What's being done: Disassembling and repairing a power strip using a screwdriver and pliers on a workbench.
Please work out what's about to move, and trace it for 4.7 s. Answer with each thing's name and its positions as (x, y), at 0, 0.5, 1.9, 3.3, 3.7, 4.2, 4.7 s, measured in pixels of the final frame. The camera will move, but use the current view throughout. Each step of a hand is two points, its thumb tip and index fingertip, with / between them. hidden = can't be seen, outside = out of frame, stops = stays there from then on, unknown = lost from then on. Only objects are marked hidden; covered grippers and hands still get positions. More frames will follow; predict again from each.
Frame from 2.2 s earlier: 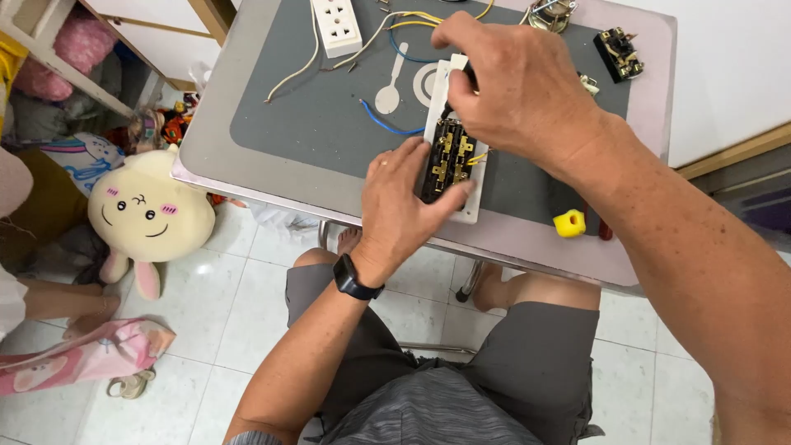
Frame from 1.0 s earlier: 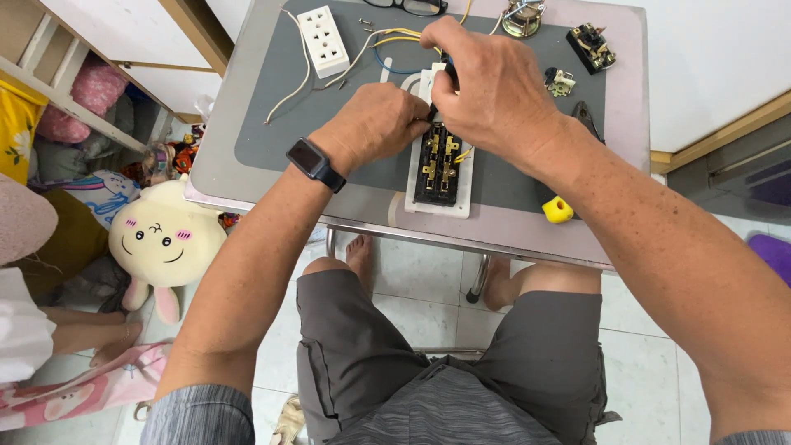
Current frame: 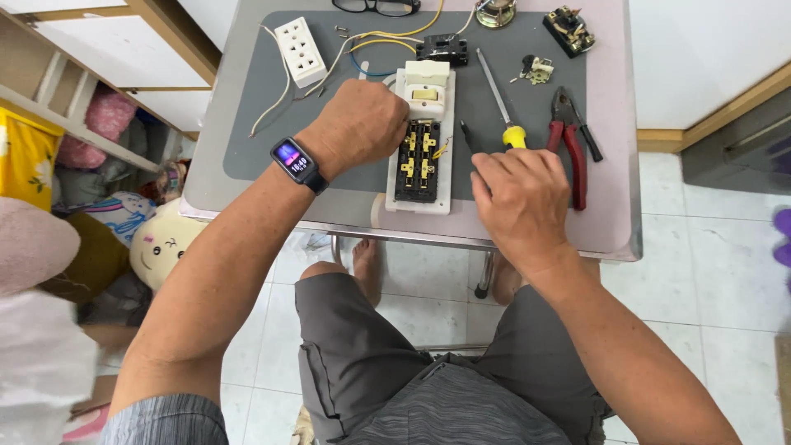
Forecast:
black socket base with brass contacts: (419, 161) (419, 161) (419, 161) (443, 137) (323, 103) (296, 117) (293, 126)
left hand: (401, 116)/(379, 128) (398, 120)/(398, 137) (291, 100)/(296, 106) (457, 160)/(415, 100) (340, 122)/(282, 64) (305, 132)/(272, 93) (452, 167)/(429, 135)
right hand: (481, 167)/(477, 163) (464, 178)/(462, 155) (417, 204)/(416, 189) (450, 188)/(451, 160) (445, 189)/(450, 170) (464, 425)/(438, 410) (453, 431)/(420, 407)

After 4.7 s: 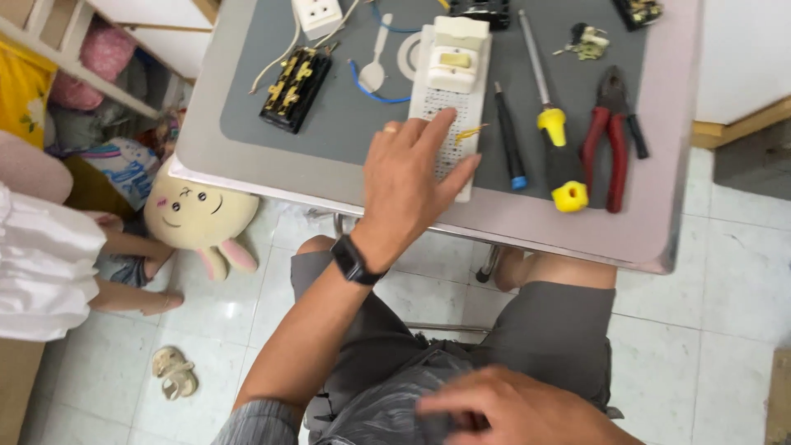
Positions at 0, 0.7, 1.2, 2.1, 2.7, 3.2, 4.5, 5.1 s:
small black screwdriver with blue cap: (509, 138) (509, 138) (509, 138) (509, 138) (510, 120) (575, 116) outside outside
white perforated board with switch: (447, 109) (444, 79) (431, 68) (410, 58) (412, 98) (441, 120) (453, 137) (453, 137)
black plastic switch block: (480, 11) (480, 11) (480, 11) (480, 11) (480, 11) (480, 11) (492, 11) outside
yellow wire: (468, 132) (425, 112) (377, 103) (397, 129) (391, 124) (385, 119) (400, 147) (400, 147)
left hand: (474, 155)/(452, 116) (458, 154)/(414, 87) (422, 152)/(380, 70) (390, 145)/(355, 69) (418, 186)/(377, 111) (450, 191)/(421, 131) (471, 21)/outside outside
right hand: (445, 442)/(412, 410) (495, 251)/(492, 228) (425, 114)/(422, 112) (402, 115)/(403, 116) (493, 171)/(500, 138) (582, 117)/(579, 109) outside outside

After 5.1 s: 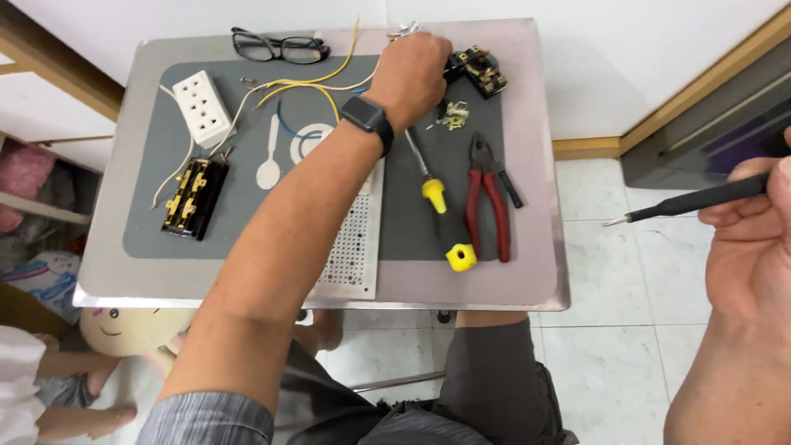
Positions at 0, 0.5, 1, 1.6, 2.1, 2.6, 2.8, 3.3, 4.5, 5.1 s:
small black screwdriver with blue cap: (698, 200) (546, 118) (337, 139) (329, 126) (328, 129) hidden hidden hidden (304, 94) (328, 147)
black plastic switch block: (452, 69) (409, 73) (409, 73) (409, 73) (409, 73) (409, 73) (409, 73) (409, 73) (409, 73) hidden
left hand: (427, 70)/(433, 68) (339, 207)/(312, 124) (350, 199)/(324, 148) (345, 198)/(324, 147) (347, 198)/(320, 140) (346, 199)/(324, 142) (346, 196)/(328, 141) (343, 193)/(329, 142) (335, 151)/(341, 163) (282, 145)/(281, 106)
right hand: (780, 169)/(777, 139) (599, 81)/(613, 62) (334, 110)/(338, 95) (321, 100)/(330, 93) (298, 97)/(320, 85) (301, 91)/(314, 88) (311, 117)/(294, 94) (319, 105)/(302, 92) (263, 72)/(261, 55) (297, 85)/(322, 90)

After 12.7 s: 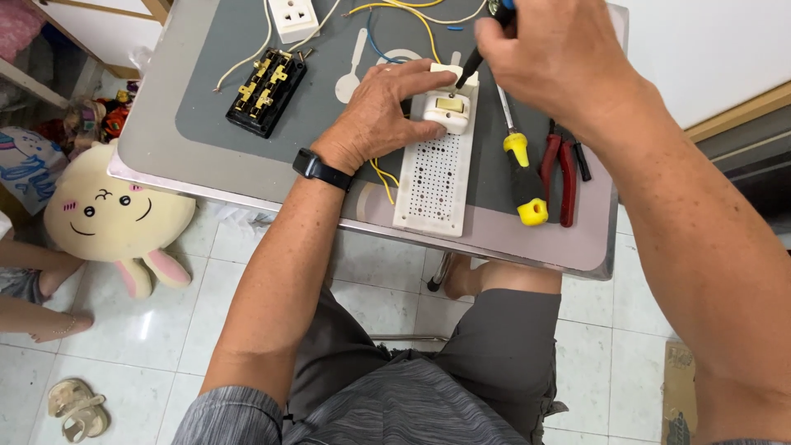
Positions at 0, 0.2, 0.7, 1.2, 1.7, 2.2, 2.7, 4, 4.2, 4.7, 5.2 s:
small black screwdriver with blue cap: (480, 52) (484, 53) (494, 58) (512, 66) (622, 97) (561, 87) (496, 87) (475, 90) (472, 90) (484, 76) (475, 97)
left hand: (439, 134)/(453, 78) (439, 134)/(453, 84) (447, 129)/(454, 82) (447, 90)/(449, 98) (421, 44)/(410, 55) (336, 8)/(329, 25) (445, 132)/(446, 67) (444, 129)/(442, 60) (444, 129)/(445, 59) (442, 131)/(449, 86) (446, 132)/(440, 91)
right hand: (504, 17)/(514, 4) (514, 17)/(535, 19) (515, 21)/(533, 17) (530, 33)/(517, 1) (633, 73)/(649, 33) (575, 60)/(580, 23) (506, 56)/(498, 26) unknown

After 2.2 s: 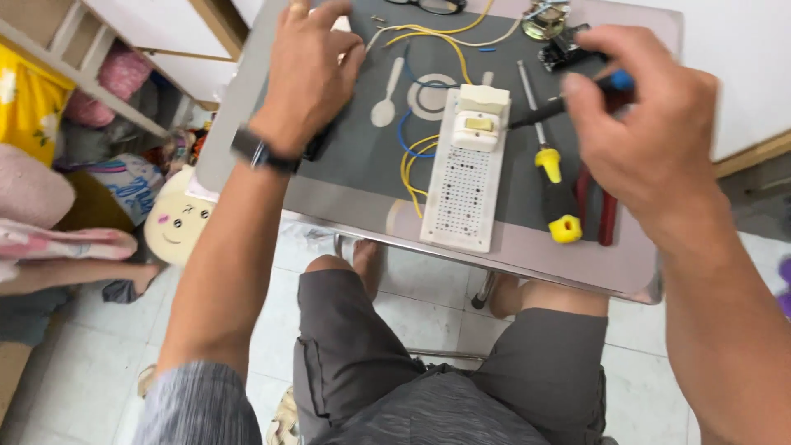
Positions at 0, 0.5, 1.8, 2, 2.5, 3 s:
small black screwdriver with blue cap: (566, 104) (502, 107) (482, 111) (479, 111) (491, 97) (482, 117)
left hand: (360, 45)/(355, 60) (466, 149)/(464, 88) (466, 147)/(460, 82) (465, 146)/(463, 81) (464, 148)/(469, 105) (467, 149)/(462, 111)
right hand: (578, 77)/(580, 42) (510, 78)/(500, 50) unknown

